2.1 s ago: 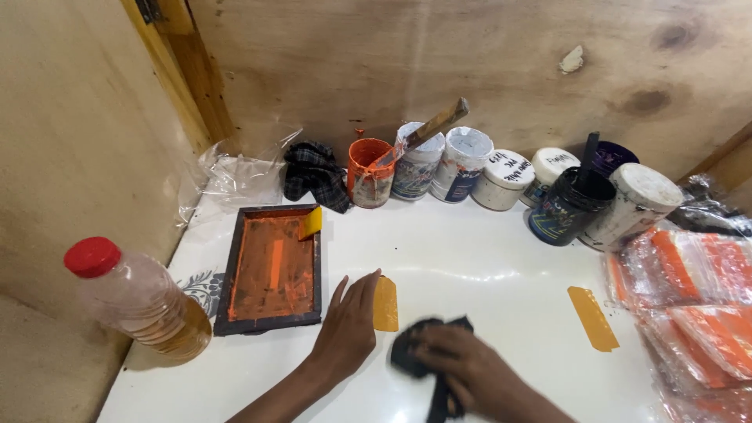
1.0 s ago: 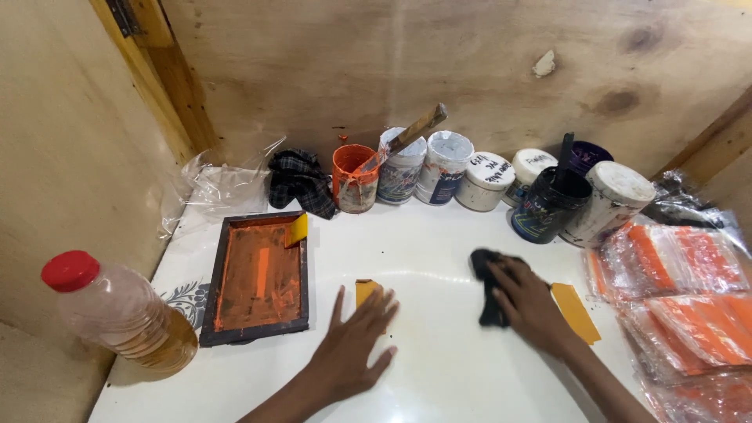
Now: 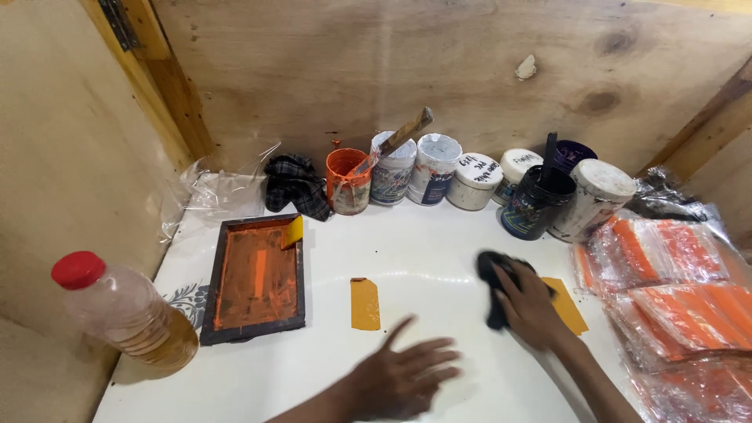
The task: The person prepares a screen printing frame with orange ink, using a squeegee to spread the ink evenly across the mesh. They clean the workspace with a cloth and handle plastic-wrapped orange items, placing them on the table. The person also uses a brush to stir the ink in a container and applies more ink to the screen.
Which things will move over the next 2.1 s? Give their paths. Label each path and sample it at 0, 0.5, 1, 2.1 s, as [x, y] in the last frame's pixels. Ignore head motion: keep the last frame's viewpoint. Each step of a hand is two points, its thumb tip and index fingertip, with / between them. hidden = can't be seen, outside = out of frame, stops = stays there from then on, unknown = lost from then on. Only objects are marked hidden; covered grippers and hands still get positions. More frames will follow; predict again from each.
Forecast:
black patterned cloth: [498, 282] [448, 238] [401, 256] [453, 378]
right hand: [496, 294]/[492, 265] [424, 228]/[442, 215] [388, 263]/[386, 241] [442, 396]/[435, 359]

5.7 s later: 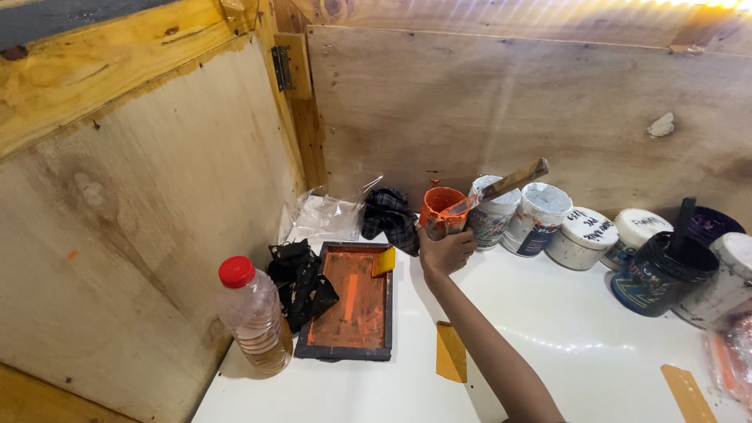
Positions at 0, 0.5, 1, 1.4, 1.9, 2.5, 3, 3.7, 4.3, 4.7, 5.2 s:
orange ink jar: [444, 216] [438, 214] [453, 250] [483, 319] [489, 330] [496, 340] [503, 343] [505, 347] [499, 338] [498, 335] [492, 332]
wooden-handled putty knife: [493, 190] [488, 188] [514, 221] [552, 282] [570, 338] [568, 355] [580, 380] [591, 404] [567, 406] [554, 396] [554, 356]
right hand: [420, 228]/[466, 230] [417, 230]/[460, 227] [434, 271]/[472, 255] [538, 338]/[569, 282] [630, 364]/[594, 342] [629, 389]/[587, 346] outside/[603, 382] [627, 412]/outside outside outside [608, 384]/[568, 354]

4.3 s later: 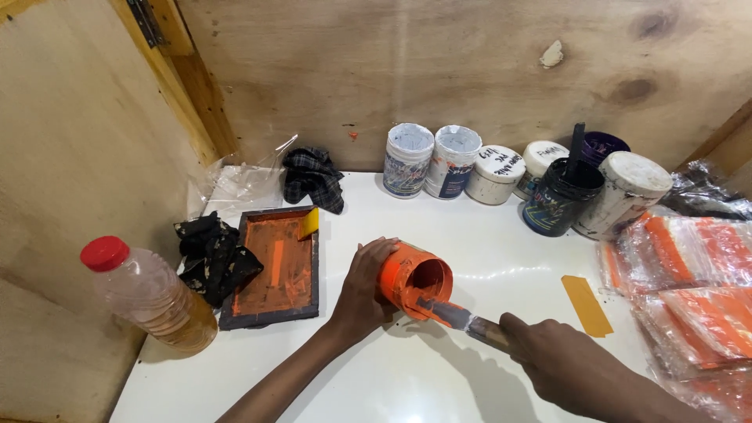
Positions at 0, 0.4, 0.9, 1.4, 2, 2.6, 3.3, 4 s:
orange ink jar: [415, 281] [413, 278] [407, 276] [413, 281] [417, 287] [412, 282] [389, 263] [401, 265]
wooden-handled putty knife: [482, 329] [465, 323] [459, 288] [473, 289] [495, 324] [472, 339] [432, 269] [462, 289]
left hand: [412, 300]/[397, 248] [416, 301]/[395, 245] [411, 302]/[392, 243] [410, 303]/[396, 247] [403, 303]/[399, 250] [401, 299]/[394, 245] [392, 279]/[372, 230] [389, 284]/[379, 234]
right hand: [516, 361]/[511, 343] [491, 361]/[490, 359] [499, 304]/[464, 284] [517, 322]/[486, 282] [515, 317]/[537, 349] [497, 368]/[496, 355] [448, 276]/[440, 264] [501, 308]/[495, 308]

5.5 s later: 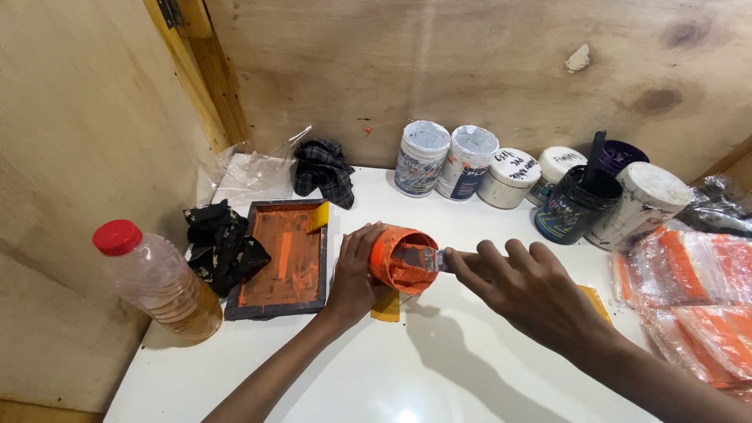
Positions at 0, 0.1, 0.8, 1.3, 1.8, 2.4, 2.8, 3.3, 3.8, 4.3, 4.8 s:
black patterned cloth: [224, 248] [224, 248] [224, 248] [224, 248] [224, 248] [224, 248] [224, 248] [224, 248] [224, 248] [217, 242] [196, 230]
orange ink jar: [403, 260] [404, 259] [411, 265] [400, 255] [397, 253] [397, 250] [396, 250] [384, 241] [363, 176] [355, 165] [355, 165]
wooden-handled putty knife: [450, 260] [454, 260] [483, 300] [484, 292] [490, 248] [483, 180] [424, 189] [402, 195] [385, 155] [395, 144] [387, 144]
left hand: [400, 278]/[384, 226] [398, 277]/[383, 226] [395, 278]/[390, 232] [399, 276]/[378, 225] [408, 280]/[379, 226] [411, 286]/[385, 232] [411, 283]/[384, 228] [402, 275]/[354, 217] [388, 266]/[344, 221] [267, 241]/[277, 247] [218, 240]/[217, 243]
right hand: [487, 266]/[455, 253] [490, 266]/[459, 246] [497, 294]/[526, 322] [504, 301]/[503, 323] [519, 252]/[517, 253] [511, 150]/[517, 156] [431, 172]/[439, 173] [406, 183]/[413, 189] [382, 156]/[389, 158] [394, 161]/[416, 143] [414, 154]/[430, 135]

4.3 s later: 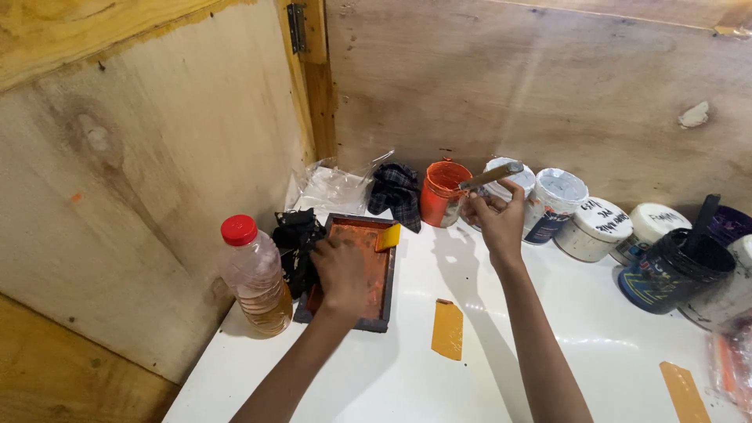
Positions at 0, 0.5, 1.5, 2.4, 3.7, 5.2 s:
black patterned cloth: [297, 247] [278, 232] [269, 238] [291, 244] stops
clear plastic bag: [331, 189] [331, 189] [331, 189] [331, 189] [333, 189] [446, 182]
left hand: [338, 254]/[347, 261] [293, 244]/[291, 247] [305, 233]/[292, 220] [306, 204]/[309, 185] [323, 218]/[321, 202] [430, 175]/[437, 150]
right hand: [473, 196]/[498, 181] [497, 192]/[515, 174] [543, 179]/[544, 170] [540, 179]/[538, 173] [407, 235]/[403, 242] [479, 193]/[482, 189]

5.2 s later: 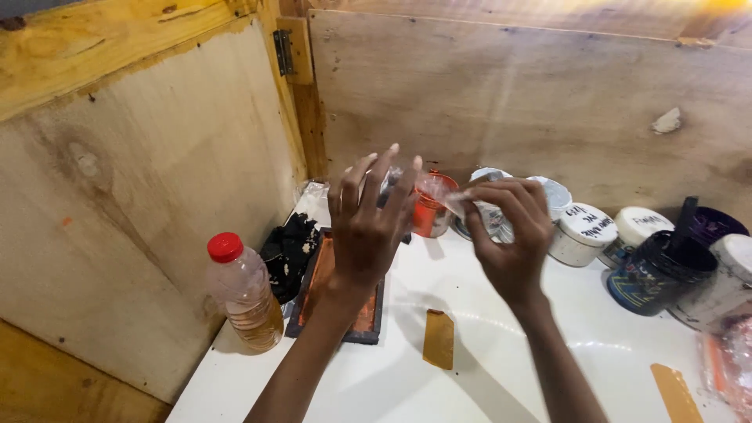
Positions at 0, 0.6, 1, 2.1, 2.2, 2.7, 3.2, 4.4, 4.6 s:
clear plastic bag: [430, 194] [563, 323] [534, 361] [530, 357] [531, 357] [531, 357] [553, 357] [563, 365] [552, 365]
left hand: [415, 187]/[420, 163] [490, 317]/[491, 316] [468, 335]/[467, 313] [485, 352]/[477, 316] [480, 344]/[469, 310] [450, 309]/[448, 308] [459, 319]/[468, 314] [398, 261]/[366, 248] [339, 254]/[319, 248]
right hand: [462, 203]/[464, 199] [672, 297]/[659, 296] [626, 358]/[629, 363] [587, 364]/[590, 331] [588, 363]/[588, 331] [617, 365]/[618, 359] [665, 353]/[672, 337] [634, 369]/[660, 335] [606, 363]/[613, 335]

